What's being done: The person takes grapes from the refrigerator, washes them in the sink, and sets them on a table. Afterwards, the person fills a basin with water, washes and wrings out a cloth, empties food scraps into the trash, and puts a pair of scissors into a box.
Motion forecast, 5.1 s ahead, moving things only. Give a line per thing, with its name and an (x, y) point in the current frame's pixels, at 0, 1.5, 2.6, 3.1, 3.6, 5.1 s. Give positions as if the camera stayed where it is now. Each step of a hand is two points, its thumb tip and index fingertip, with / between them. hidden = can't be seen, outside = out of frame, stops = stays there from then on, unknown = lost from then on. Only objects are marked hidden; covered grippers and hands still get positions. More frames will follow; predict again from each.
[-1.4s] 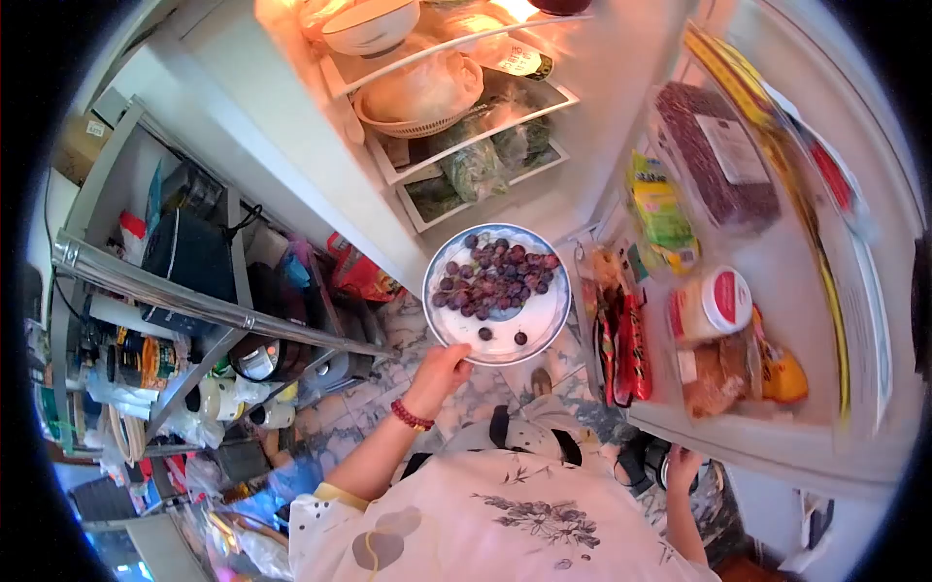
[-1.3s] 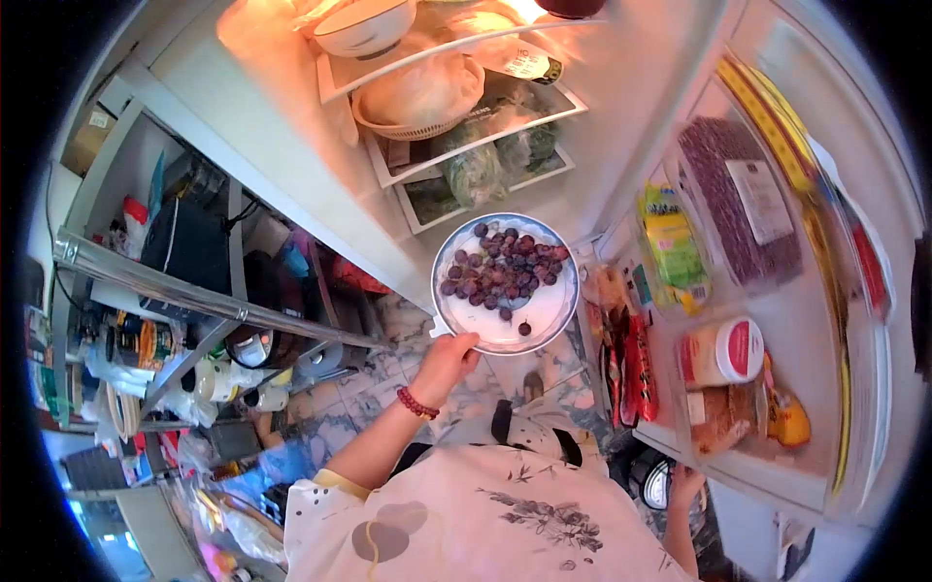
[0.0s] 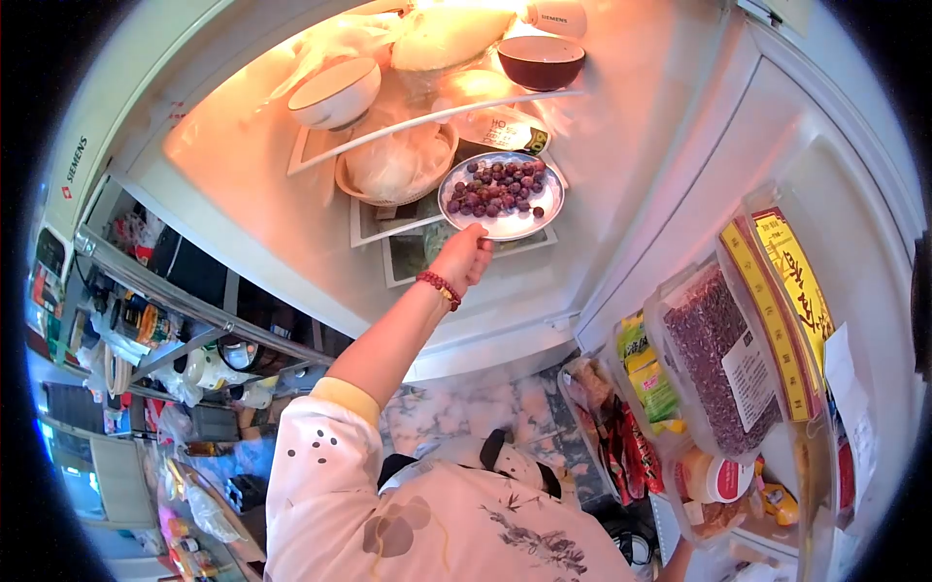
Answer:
blue-rimmed plate of grapes: (501, 196) (478, 182) (504, 148) (501, 144) (508, 154) (508, 154)
plastic bottle with white cap: (502, 128) (467, 114) (540, 200) (541, 211) (504, 221) (535, 113)
left hand: (487, 230)/(482, 247) (496, 221)/(494, 239) (501, 187)/(517, 204) (485, 172)/(500, 189) (466, 217)/(485, 227) (468, 206)/(484, 206)
right hand: (696, 503)/(697, 511) (489, 154)/(489, 111) (541, 238)/(560, 196) (547, 249)/(566, 206) (512, 251)/(548, 204) (519, 114)/(558, 120)

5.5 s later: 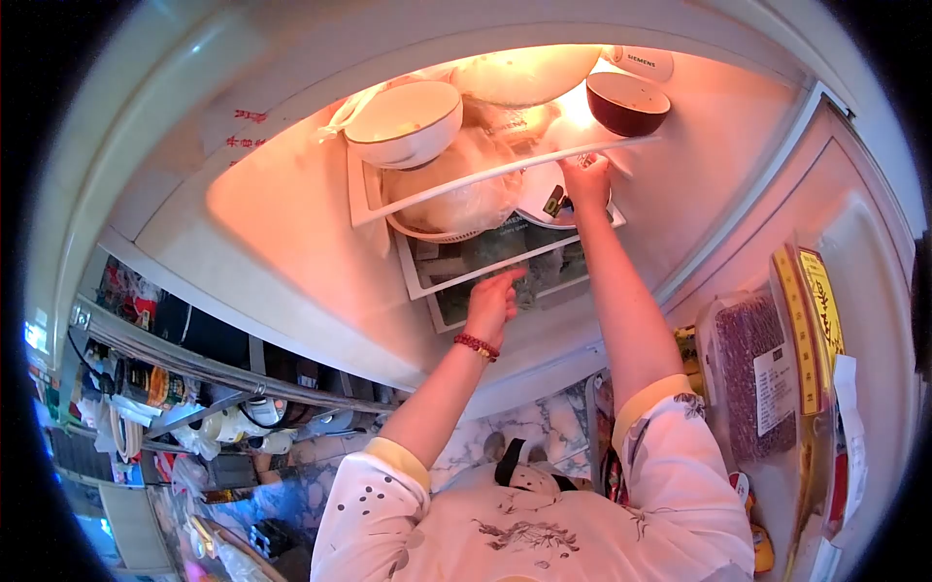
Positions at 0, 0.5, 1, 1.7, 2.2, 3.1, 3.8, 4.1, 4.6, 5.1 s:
white refrigerator door: (779, 342) (779, 342) (768, 400) (688, 487) hidden hidden hidden hidden hidden hidden
plastic bottle with white cap: (571, 145) (562, 177) (562, 177) hidden hidden hidden hidden hidden hidden hidden
left hand: (511, 275)/(524, 272) (545, 344)/(560, 345) (499, 465)/(514, 463) (460, 519)/(471, 520) (540, 572)/(546, 578) unknown
right hand: (552, 154)/(593, 158) (566, 343)/(587, 322) (581, 579)/(592, 572) (515, 579)/(533, 568) outside outside unknown

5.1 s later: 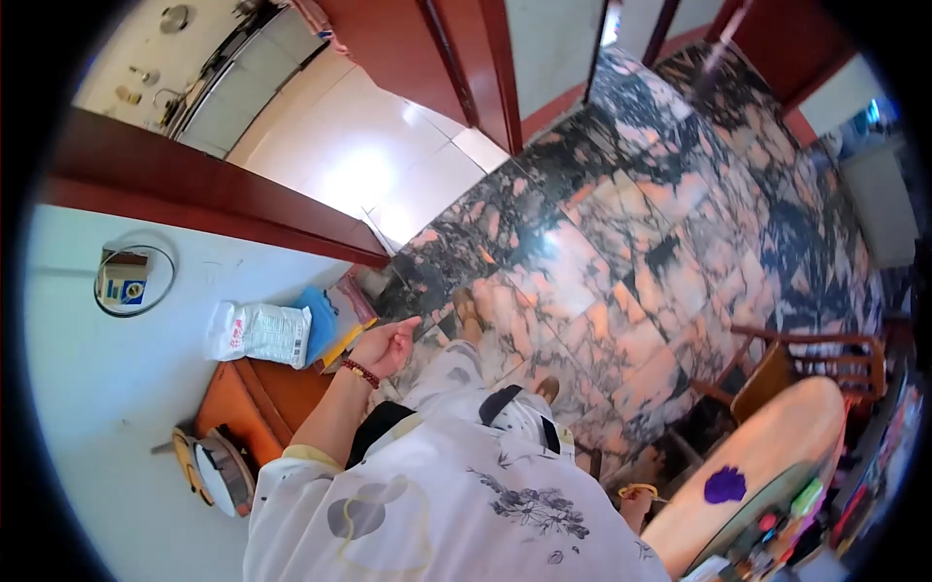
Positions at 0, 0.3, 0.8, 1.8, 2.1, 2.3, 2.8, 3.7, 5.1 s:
yellow-handled scissors: (641, 493) (607, 352) (444, 60) (274, 40) (243, 55) (230, 64) (221, 57) (182, 15) hidden
left hand: (402, 322)/(417, 317) (331, 189)/(349, 179) (254, 100)/(275, 88) (197, 111)/(203, 104) (185, 121)/(189, 116) (184, 131)/(187, 127) (172, 123)/(175, 120) stops
right hand: (636, 487)/(637, 484) (603, 349)/(612, 345) (438, 68)/(448, 58) (273, 36)/(274, 43) (240, 55)/(245, 59) (229, 64)/(233, 67) (220, 56)/(222, 58) (183, 19)/(180, 19) (190, 88)/(191, 87)

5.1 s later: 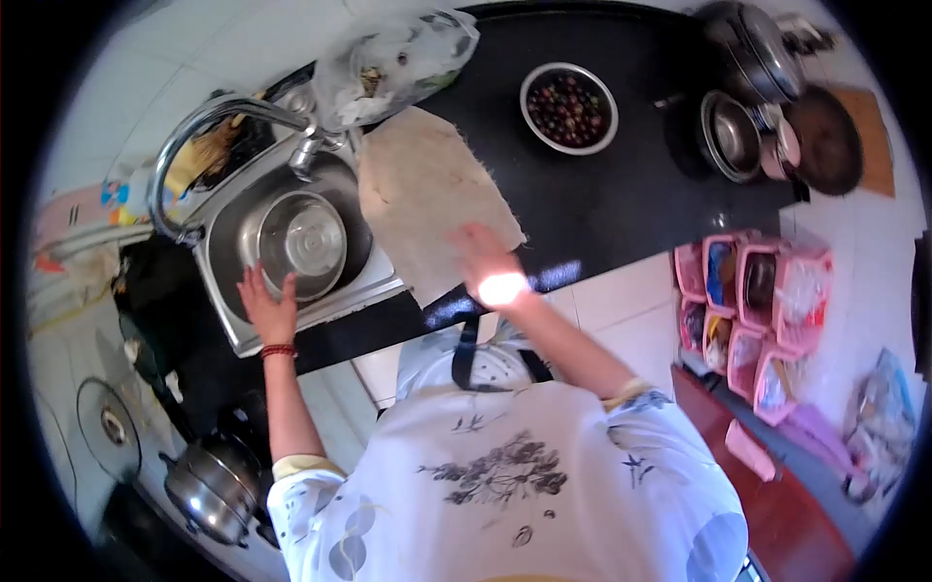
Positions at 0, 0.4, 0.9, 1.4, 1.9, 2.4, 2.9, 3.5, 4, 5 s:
beige cloth: (433, 201) (501, 255) (613, 229) (580, 215) (467, 202) (465, 200) (464, 195) (453, 189) (471, 181) (471, 181)
left hand: (288, 277)/(259, 264) (291, 287)/(286, 279) (305, 298)/(301, 291) (313, 264)/(294, 249) (310, 236)/(285, 233) (330, 229)/(312, 210) (311, 227)/(304, 229) (195, 249)/(226, 208) (280, 246)/(287, 238) (275, 292)/(276, 278)
right hand: (470, 256)/(466, 234) (547, 287)/(557, 282) (650, 212)/(683, 224) (560, 192)/(585, 163) (427, 179)/(435, 141) (426, 176)/(428, 141) (425, 162)/(425, 132) (407, 159)/(411, 137) (317, 248)/(316, 236) (593, 144)/(588, 144)

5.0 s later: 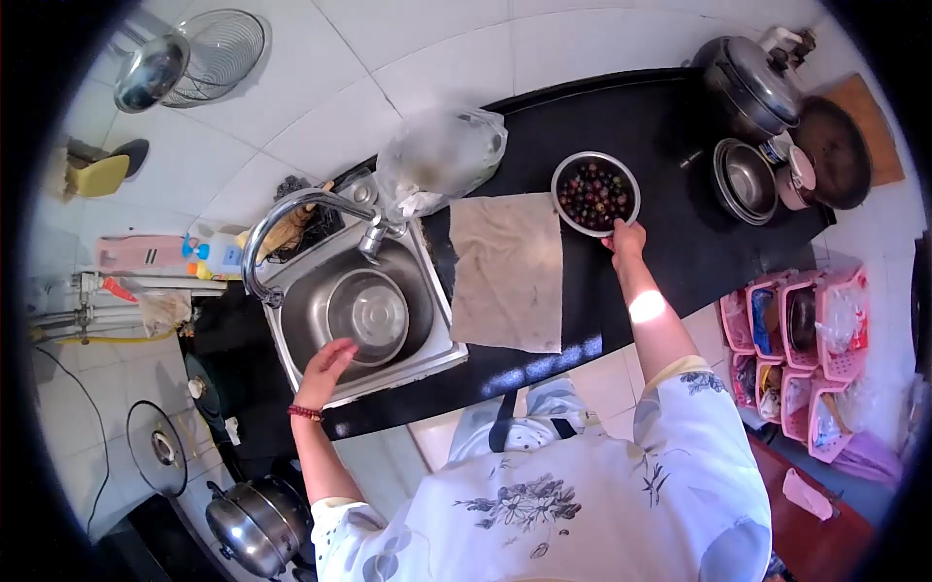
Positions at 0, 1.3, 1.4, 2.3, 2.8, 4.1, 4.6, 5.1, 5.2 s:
steel bowl of grapes: (596, 194) (627, 572) outside outside outside outside outside stops
left hand: (348, 354)/(348, 343) (612, 403)/(626, 385) (648, 416)/(659, 399) (789, 488)/(788, 481) (771, 524)/(771, 519) (803, 544)/(801, 543) (803, 550)/(803, 549) (823, 539)/(822, 539) (826, 546)/(826, 544)
right hand: (617, 219)/(613, 220) outside/(607, 581) outside outside outside outside outside stops

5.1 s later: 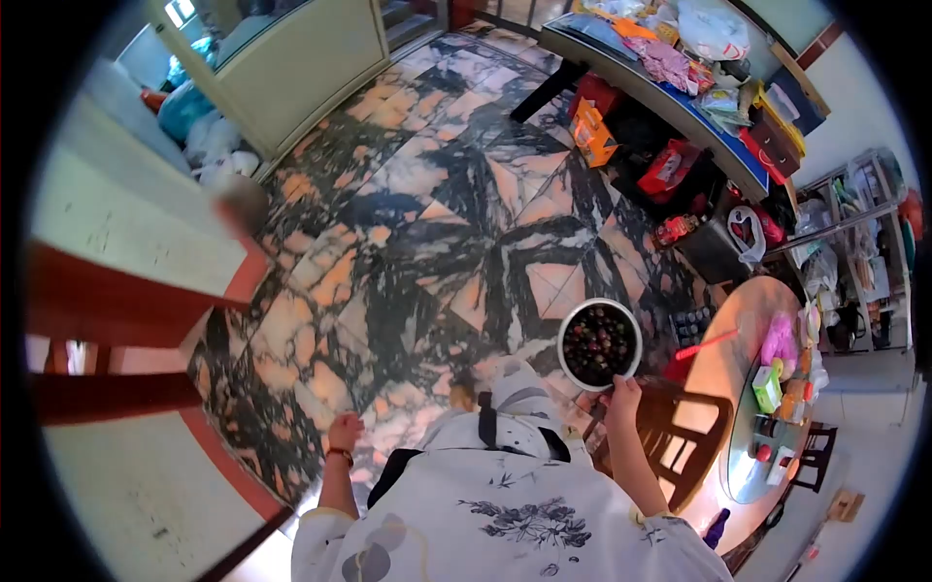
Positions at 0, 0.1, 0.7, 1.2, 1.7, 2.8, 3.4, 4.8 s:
steel bowl of grapes: (600, 343) (608, 311) (510, 62) (506, 15) outside outside outside outside
clear plastic door curtain: (510, 12) (510, 12) (510, 12) (510, 12) (510, 12) outside outside hidden
left hand: (353, 414)/(356, 416) (351, 336)/(354, 338) (358, 224)/(353, 234) (399, 37)/(400, 39) (401, 29)/(398, 32) outside outside outside
right hand: (615, 375)/(612, 371) (622, 340)/(618, 339) (529, 71)/(527, 73) (518, 20)/(516, 21) outside outside outside outside

